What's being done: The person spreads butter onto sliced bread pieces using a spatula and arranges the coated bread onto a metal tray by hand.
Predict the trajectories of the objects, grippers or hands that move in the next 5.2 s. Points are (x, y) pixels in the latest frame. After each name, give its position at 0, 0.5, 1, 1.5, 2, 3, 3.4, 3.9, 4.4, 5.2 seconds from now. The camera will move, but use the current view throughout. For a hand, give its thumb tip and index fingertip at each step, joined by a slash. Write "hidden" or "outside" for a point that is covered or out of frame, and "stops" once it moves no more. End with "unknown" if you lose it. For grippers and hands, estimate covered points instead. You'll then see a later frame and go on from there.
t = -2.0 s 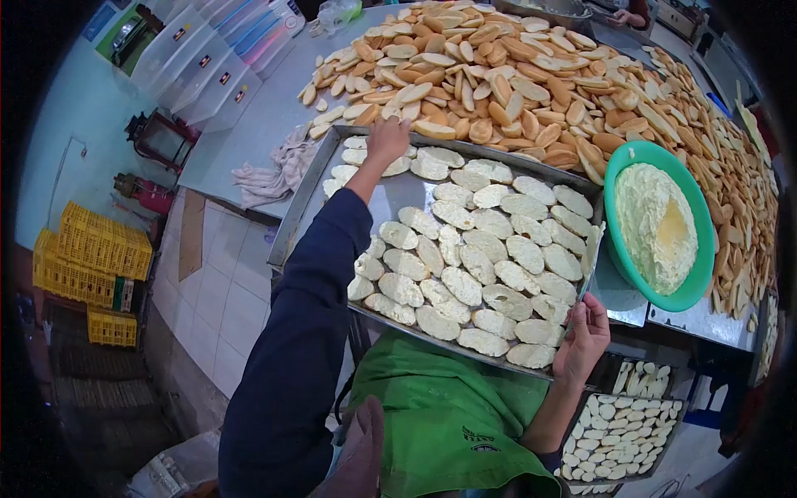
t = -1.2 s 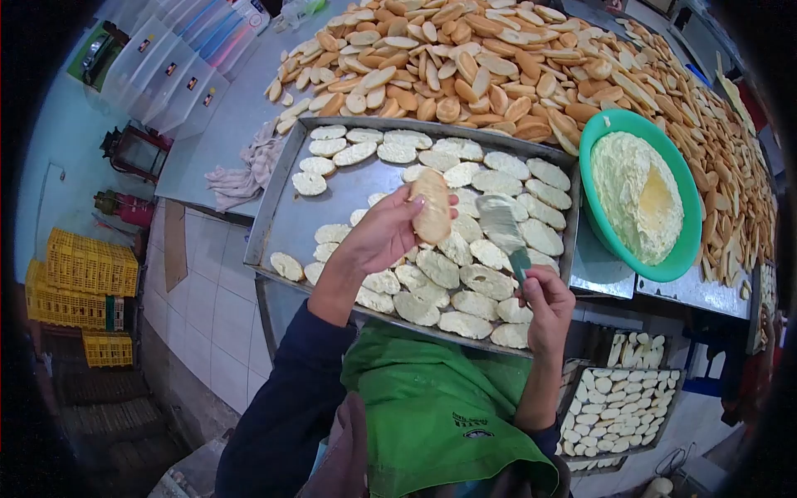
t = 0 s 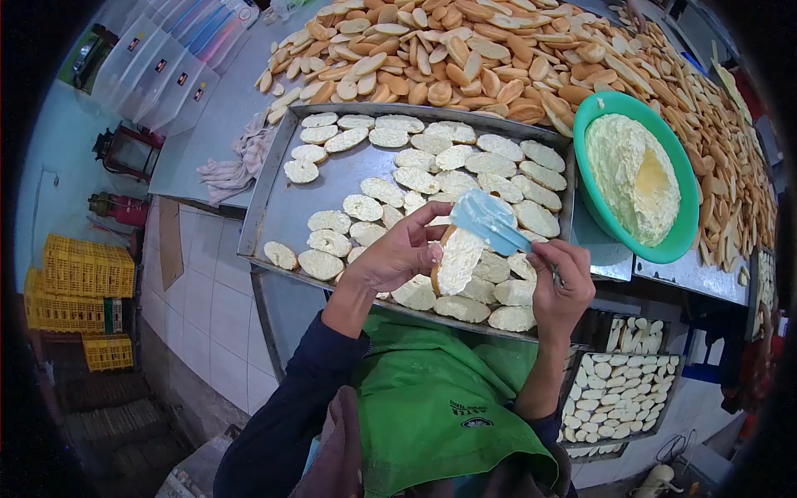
light blue spatula: (494, 225) (507, 233) (540, 216) (549, 215) (550, 214) (605, 180) (669, 186) (670, 197) (499, 212) (498, 228)
oval bread slice: (457, 259) (447, 242) (384, 193) (345, 161) (343, 159) (343, 151) stops
oval bread slice: hidden hidden hidden hidden hidden hidden (465, 56) (486, 98) (491, 136) (437, 78)
left hand: (440, 250)/(458, 208) (428, 234)/(448, 198) (373, 202)/(368, 157) (344, 169)/(323, 155) (347, 173)/(322, 154) (454, 59)/(438, 59) (447, 58)/(436, 60) (402, 119)/(424, 117) (448, 174)/(463, 154) (423, 149)/(422, 122)
right hand: (534, 257)/(538, 246) (544, 265)/(551, 254) (554, 262)/(562, 253) (557, 263)/(565, 254) (559, 264)/(569, 257) (651, 247)/(666, 237) (692, 204)/(695, 206) (697, 218)/(693, 227) (540, 252)/(544, 236) (538, 252)/(545, 237)

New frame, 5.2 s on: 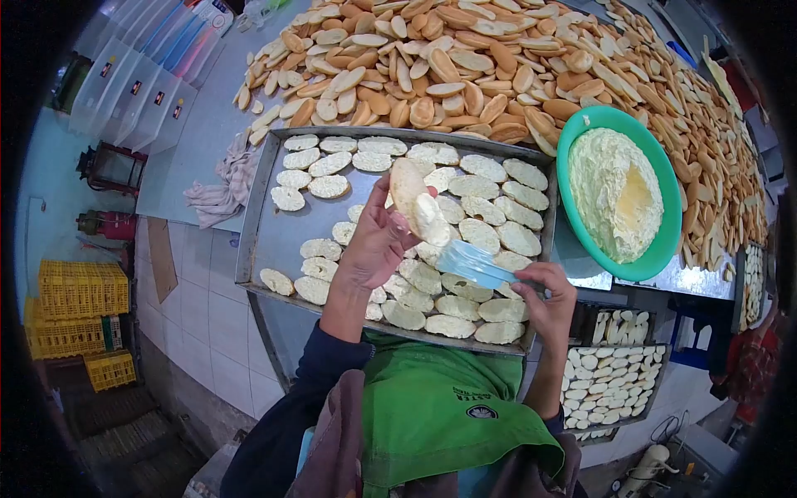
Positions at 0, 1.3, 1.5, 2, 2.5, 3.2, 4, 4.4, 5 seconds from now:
light blue spatula: (479, 265) (541, 208) (545, 209) (551, 210) (549, 218) (663, 216) (580, 230) (488, 235) (499, 248)
oval bread slice: (418, 203) (306, 208) (313, 206) (319, 206) stops
oval bread slice: hidden hidden hidden hidden hidden (442, 78) (471, 201) (468, 209) (458, 205)
left hand: (407, 215)/(405, 171) (319, 215)/(296, 192) (322, 219)/(300, 197) (321, 221)/(298, 196) (415, 105)/(405, 105) (438, 79)/(430, 68) (454, 192)/(468, 167) (452, 216)/(466, 186) (447, 214)/(447, 168)
right hand: (517, 286)/(523, 274) (535, 257)/(542, 243) (537, 257)/(544, 243) (546, 256)/(552, 243) (546, 266)/(555, 254) (681, 245)/(682, 247) (615, 266)/(613, 261) (517, 265)/(523, 252) (532, 271)/(538, 261)

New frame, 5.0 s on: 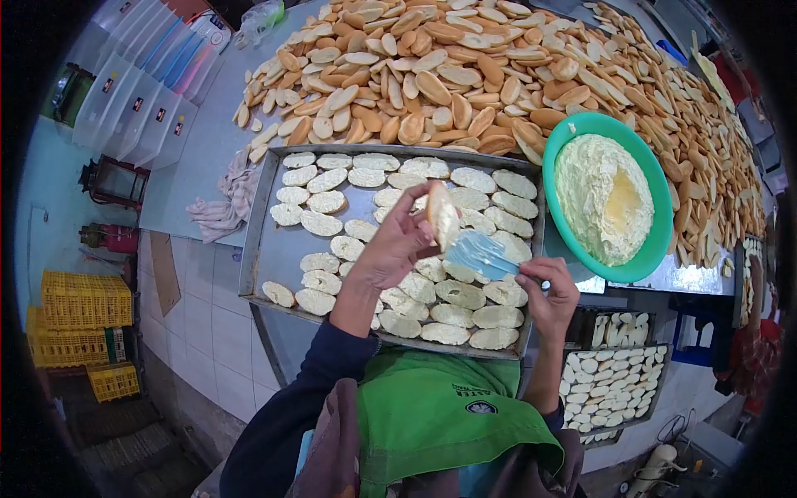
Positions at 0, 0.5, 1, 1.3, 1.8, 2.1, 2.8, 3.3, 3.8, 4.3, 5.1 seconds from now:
light blue spatula: (486, 256) (479, 231) (477, 229) (496, 240) (519, 233) (518, 230) (526, 226) (523, 222) (467, 220) (487, 226) (486, 211)
oval bread slice: (442, 218) (461, 294) (446, 251) (392, 205) (353, 191) (356, 191) hidden hidden (351, 191) stops
oval bread slice: hidden hidden hidden hidden hidden hidden hidden hidden (414, 211) (416, 215) (438, 256)
left hand: (430, 227)/(433, 183) (439, 296)/(473, 249) (419, 260)/(444, 209) (382, 217)/(374, 185) (356, 206)/(338, 180) (356, 208)/(339, 182) (378, 109)/(368, 106) (379, 114)/(371, 106) (398, 205)/(412, 176) (405, 228)/(413, 179) (409, 255)/(441, 211)
right hand: (519, 277)/(523, 267) (514, 262)/(520, 251) (495, 268)/(487, 260) (508, 276)/(502, 269) (528, 272)/(521, 266) (528, 272)/(520, 264) (534, 270)/(527, 263) (538, 267)/(531, 261) (491, 264)/(491, 252) (519, 266)/(526, 251) (526, 254)/(528, 243)

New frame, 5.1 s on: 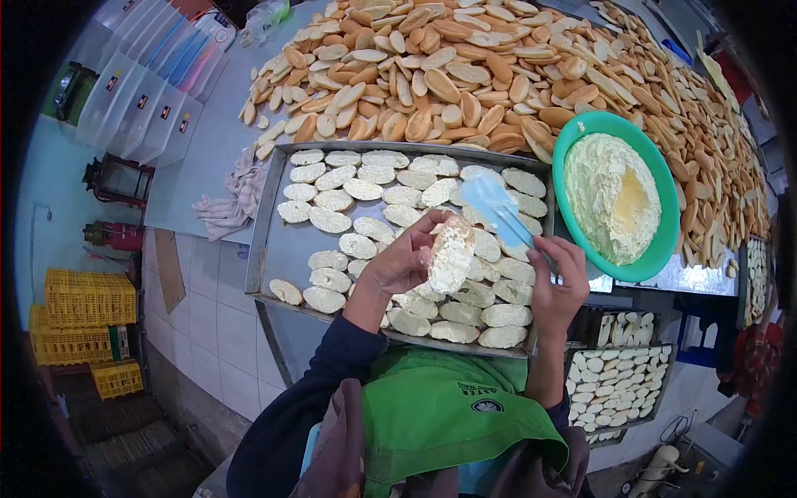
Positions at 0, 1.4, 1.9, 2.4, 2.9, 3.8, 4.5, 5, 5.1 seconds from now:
light blue spatula: (498, 209) (488, 224) (473, 225) (489, 224) (466, 225) (471, 258) (473, 238) (473, 224) (492, 219)
oval bread slice: (451, 254) (435, 225) (438, 239) (430, 228) (431, 237) (421, 221) (421, 229) (448, 252) (439, 261)
left hand: (423, 252)/(453, 209) (420, 221)/(436, 199) (416, 223)/(439, 207) (408, 212)/(437, 206) (410, 214)/(436, 218) (403, 225)/(416, 192) (405, 223)/(421, 210) (427, 252)/(444, 225) (417, 264)/(436, 225)
right hand: (537, 253)/(541, 241) (520, 262)/(521, 251) (519, 262)/(510, 244) (525, 260)/(522, 246) (515, 254)/(509, 243) (520, 278)/(512, 272) (516, 268)/(511, 255) (523, 267)/(510, 249) (527, 264)/(522, 246)

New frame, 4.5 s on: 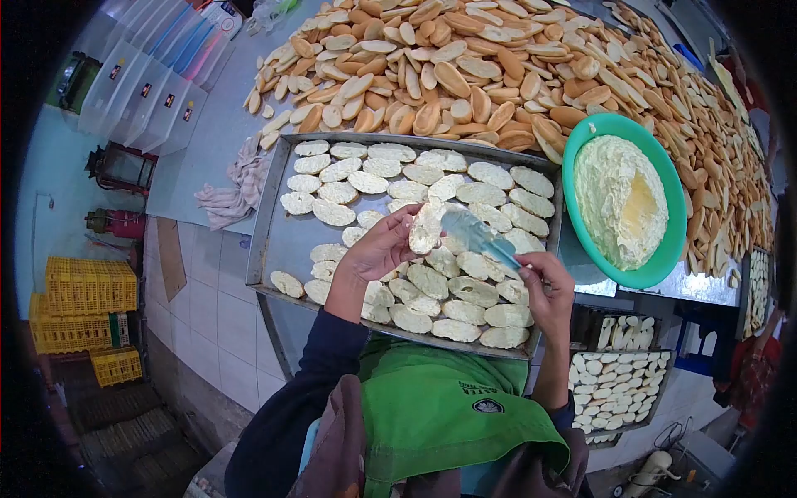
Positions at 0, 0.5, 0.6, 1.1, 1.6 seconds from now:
light blue spatula: (479, 238) (480, 223) (500, 218) (520, 213) (521, 215)
oval bread slice: (427, 227) (454, 251) (444, 260) (359, 195) (366, 201)
left hand: (410, 220)/(427, 207) (433, 251)/(450, 223) (422, 263)/(442, 223) (357, 197)/(348, 176) (365, 202)/(358, 183)
right hand: (522, 270)/(518, 257) (529, 269)/(517, 250) (534, 266)/(529, 248) (546, 266)/(547, 250) (545, 266)/(548, 251)

